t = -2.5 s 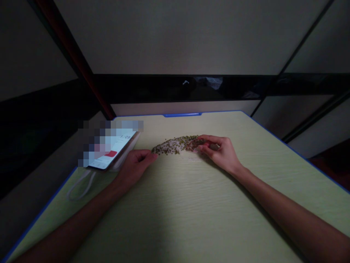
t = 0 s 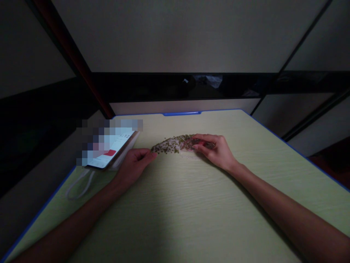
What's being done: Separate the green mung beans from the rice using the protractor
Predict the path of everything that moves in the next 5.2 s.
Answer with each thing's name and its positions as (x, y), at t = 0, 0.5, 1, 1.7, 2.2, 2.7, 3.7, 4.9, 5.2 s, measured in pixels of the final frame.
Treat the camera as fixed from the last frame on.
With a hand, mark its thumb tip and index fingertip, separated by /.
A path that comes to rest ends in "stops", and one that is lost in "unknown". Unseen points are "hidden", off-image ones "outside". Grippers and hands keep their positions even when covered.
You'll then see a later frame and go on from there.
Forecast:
clear pink plastic protractor: (188, 145) (188, 144) (186, 143) (187, 146) (186, 146) (187, 147) (184, 149) (185, 154) (184, 152)
right hand: (195, 146)/(190, 139) (194, 144)/(190, 138) (192, 144)/(187, 138) (193, 147)/(188, 140) (191, 147)/(187, 140) (192, 148)/(187, 141) (190, 149)/(183, 142) (189, 154)/(183, 147) (187, 153)/(182, 146)

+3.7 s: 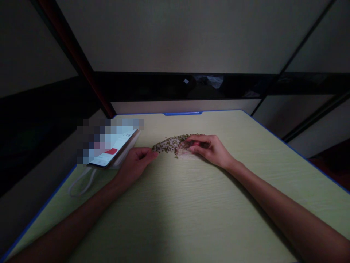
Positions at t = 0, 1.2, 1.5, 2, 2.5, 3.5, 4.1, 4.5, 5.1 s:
clear pink plastic protractor: (185, 148) (185, 153) (184, 151) (184, 157) (184, 149) (189, 177) (202, 180) (211, 146) (210, 145)
small batch of white rice grains: hidden hidden hidden hidden (189, 165) (194, 186) (210, 197) stops
right hand: (191, 149)/(184, 142) (189, 153)/(184, 146) (188, 152)/(182, 145) (187, 158)/(180, 150) (187, 150)/(182, 143) (191, 176)/(182, 172) (205, 178)/(194, 172) (214, 148)/(207, 142) (211, 147)/(206, 142)

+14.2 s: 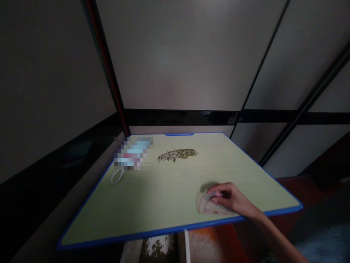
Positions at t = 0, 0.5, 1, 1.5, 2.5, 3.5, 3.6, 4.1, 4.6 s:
clear pink plastic protractor: (212, 205) (212, 197) (213, 187) (204, 151) (203, 149) (202, 150) (202, 150) (205, 152) (204, 153)
right hand: (211, 200)/(208, 198) (213, 191)/(207, 189) (215, 182)/(209, 179) (207, 149)/(206, 147) (206, 148)/(205, 146) (205, 148)/(204, 147) stops

